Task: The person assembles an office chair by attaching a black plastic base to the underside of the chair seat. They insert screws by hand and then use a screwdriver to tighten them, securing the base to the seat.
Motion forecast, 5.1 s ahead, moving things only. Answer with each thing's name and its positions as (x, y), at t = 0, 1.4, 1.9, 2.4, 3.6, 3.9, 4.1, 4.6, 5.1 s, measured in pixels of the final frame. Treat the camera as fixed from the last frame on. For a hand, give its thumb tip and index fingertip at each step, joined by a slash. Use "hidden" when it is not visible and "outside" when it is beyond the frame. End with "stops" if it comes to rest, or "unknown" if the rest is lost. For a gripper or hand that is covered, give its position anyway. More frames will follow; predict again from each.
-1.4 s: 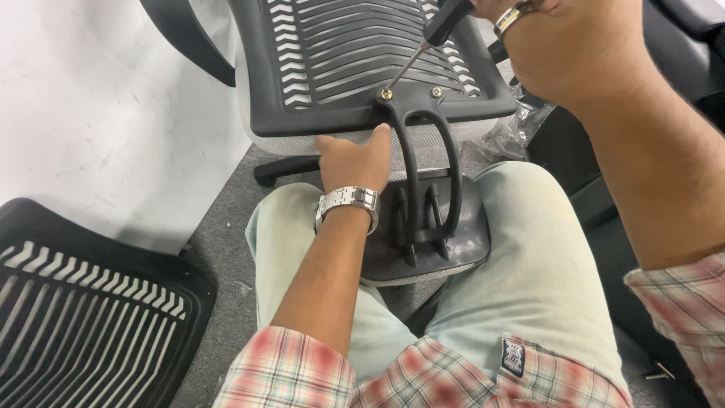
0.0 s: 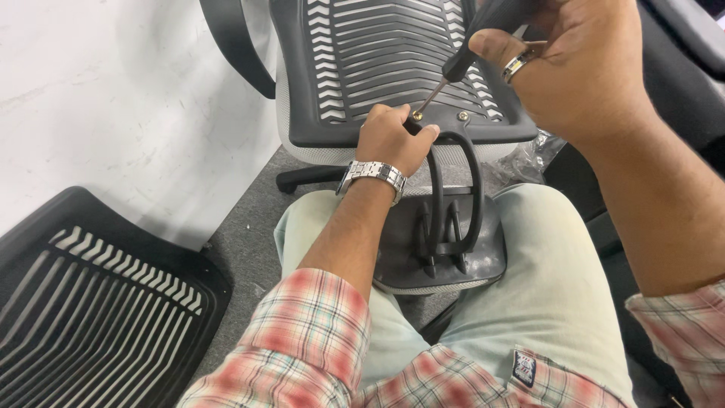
black-handled screwdriver: (460, 63) (454, 70) (451, 66) (452, 75) (442, 66) (455, 56) (452, 52) (458, 52) (459, 55)
left hand: (434, 128)/(402, 107) (425, 103)/(431, 90) (438, 97)/(434, 99) (445, 100)/(437, 98) (446, 104)/(442, 83) (469, 84)/(458, 67) (469, 80)/(456, 66) (465, 84)/(454, 71) (459, 91)/(457, 70)
right hand: (480, 41)/(490, 12) (463, 51)/(488, 34) (472, 30)/(479, 34) (459, 43)/(481, 25) (469, 43)/(464, 10) (453, 41)/outside (466, 41)/(460, 1) (452, 38)/(487, 8) (481, 48)/(470, 6)

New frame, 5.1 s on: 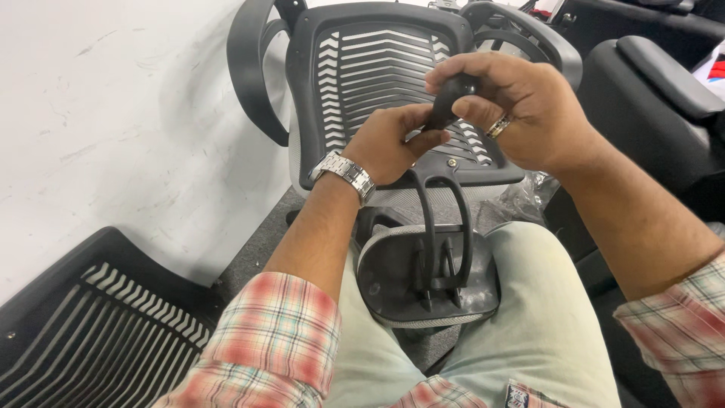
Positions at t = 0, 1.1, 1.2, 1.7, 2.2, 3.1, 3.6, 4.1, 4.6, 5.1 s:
black-handled screwdriver: (443, 109) (439, 113) (439, 113) (444, 113) (440, 110) (434, 116) (441, 119) (442, 124) (437, 128) (434, 117)
left hand: (448, 137)/(446, 119) (454, 137)/(446, 120) (452, 141)/(446, 124) (451, 140)/(446, 129) (449, 138)/(442, 129) (445, 142)/(440, 129) (445, 143)/(450, 114) (446, 146)/(439, 126) (450, 147)/(443, 133) (441, 145)/(435, 133)
right hand: (456, 108)/(446, 73) (446, 108)/(440, 65) (446, 109)/(440, 70) (436, 104)/(445, 76) (434, 100)/(447, 74) (430, 111)/(456, 90) (452, 102)/(444, 77) (426, 117)/(447, 93) (438, 131)/(436, 97) (425, 116)/(450, 92)

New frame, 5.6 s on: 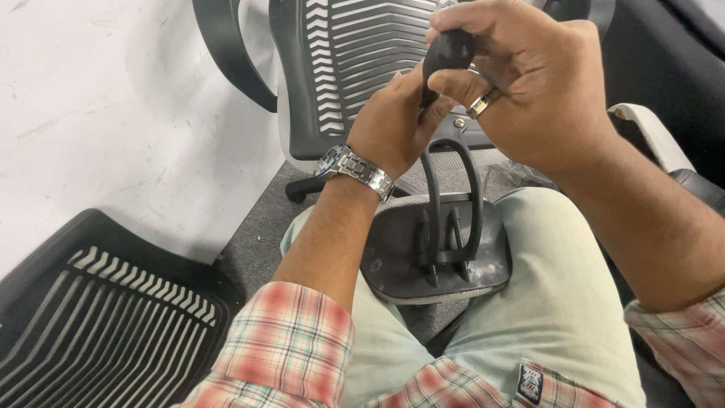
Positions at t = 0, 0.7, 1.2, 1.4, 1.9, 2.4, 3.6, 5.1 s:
black-handled screwdriver: (436, 73) (434, 73) (434, 77) (440, 80) (439, 88) (449, 74) (441, 78) (429, 85)
left hand: (454, 97)/(440, 65) (456, 90)/(437, 85) (456, 102)/(446, 68) (455, 104)/(450, 76) (448, 108)/(437, 115) (456, 101)/(451, 64) (449, 102)/(441, 87) (450, 89)/(445, 81)
right hand: (431, 73)/(438, 25) (440, 94)/(433, 5) (414, 95)/(445, 42) (407, 96)/(447, 41) (430, 118)/(432, 60) (414, 85)/(462, 35) (453, 85)/(443, 40) (409, 98)/(429, 53)

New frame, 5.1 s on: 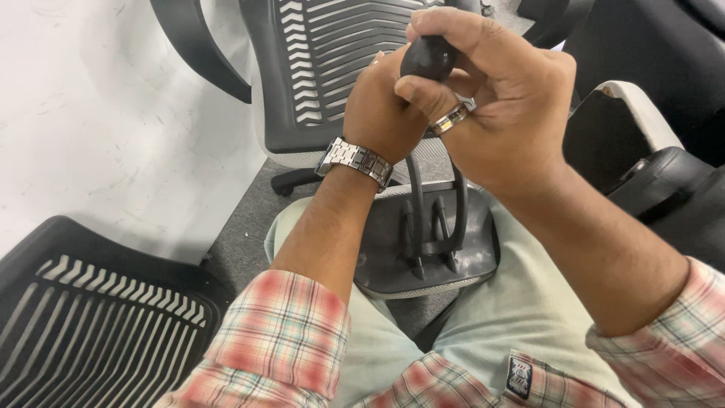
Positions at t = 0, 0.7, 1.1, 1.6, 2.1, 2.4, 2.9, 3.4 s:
black-handled screwdriver: (421, 68) (421, 59) (416, 54) (411, 63) (405, 66) (412, 64) (443, 42) (465, 27)
left hand: (444, 72)/(439, 64) (441, 79)/(433, 65) (439, 95)/(413, 41) (387, 131)/(370, 143) (424, 116)/(424, 143) (421, 125)/(424, 139) (427, 123)/(427, 144) (427, 120)/(418, 158)
right hand: (400, 81)/(421, 31) (400, 81)/(416, 26) (413, 70)/(413, 25) (406, 57)/(414, 36) (401, 55)/(408, 35) (408, 36)/(421, 14) unknown

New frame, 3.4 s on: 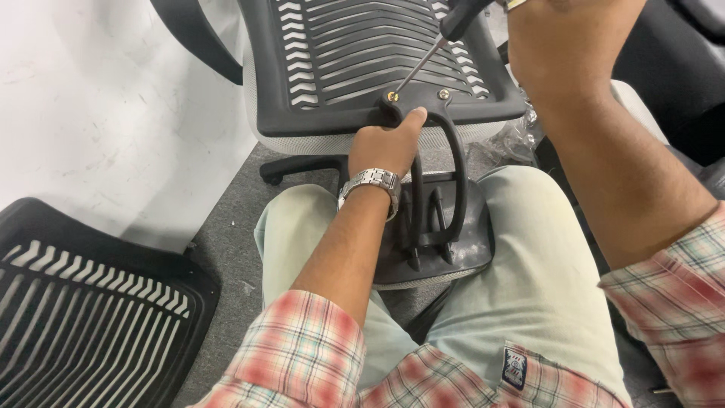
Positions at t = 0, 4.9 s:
black-handled screwdriver: (455, 24) (428, 44)
left hand: (419, 116)/(410, 154) (411, 101)/(400, 110)
right hand: outside/(529, 8) outside/(455, 4)

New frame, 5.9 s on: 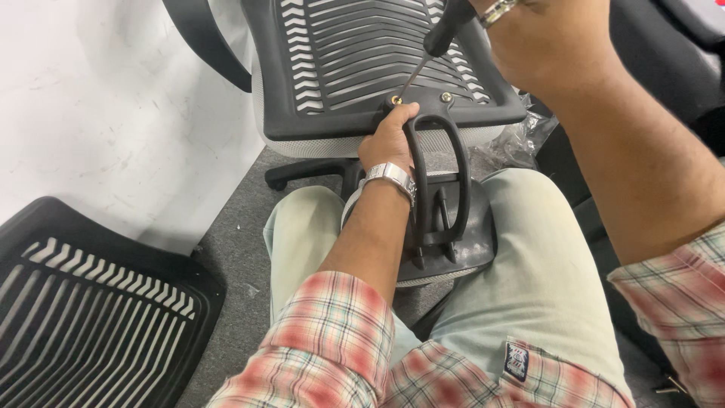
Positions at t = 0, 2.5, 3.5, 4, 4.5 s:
right hand: (463, 3)/(470, 11) outside/(484, 3) outside/(470, 15) unknown

